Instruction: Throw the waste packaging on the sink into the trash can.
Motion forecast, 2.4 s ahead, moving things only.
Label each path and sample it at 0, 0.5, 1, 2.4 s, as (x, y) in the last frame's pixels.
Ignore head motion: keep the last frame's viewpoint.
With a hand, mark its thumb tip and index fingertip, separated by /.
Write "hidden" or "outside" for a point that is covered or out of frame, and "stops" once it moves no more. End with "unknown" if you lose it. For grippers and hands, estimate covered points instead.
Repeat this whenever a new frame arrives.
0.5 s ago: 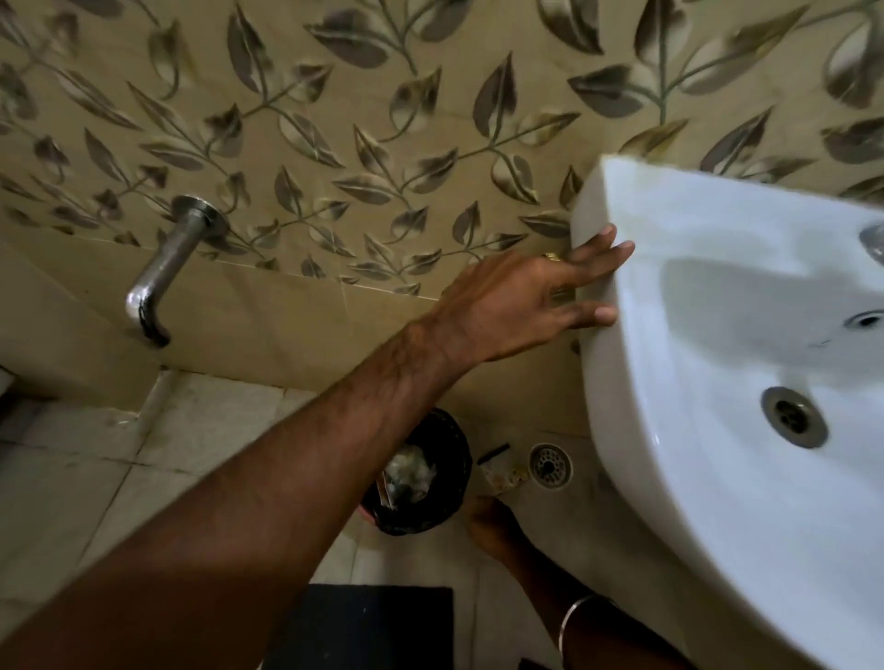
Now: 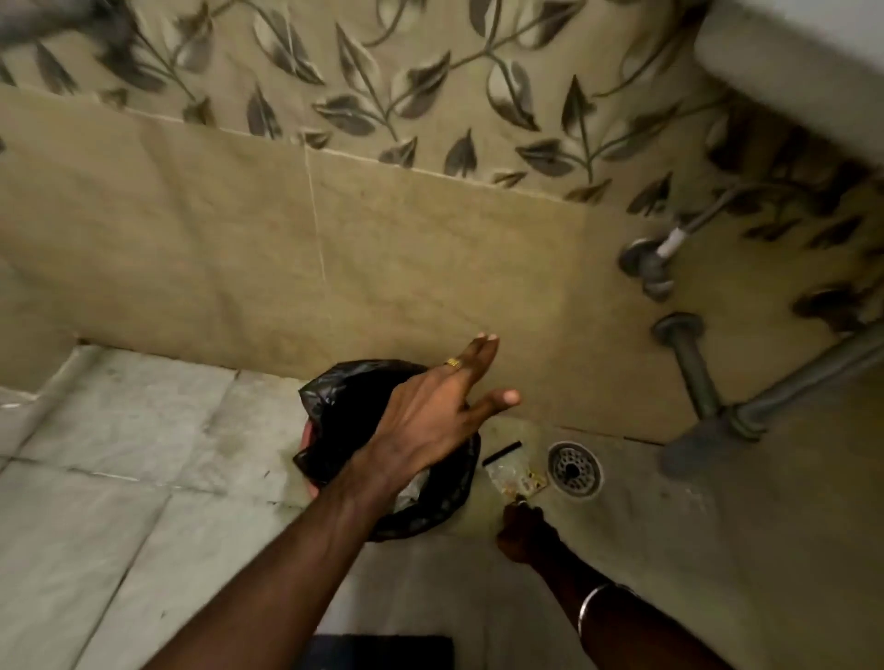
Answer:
small clear plastic packet with black strip and yellow print: (514, 472) (514, 472) (510, 485) (359, 443)
left hand: (518, 393)/(500, 326) (499, 447)/(487, 376) (487, 437)/(472, 377) (379, 197)/(324, 171)
right hand: (501, 532)/(508, 511) (500, 522)/(501, 499) (496, 529)/(496, 506) (387, 431)/(392, 341)

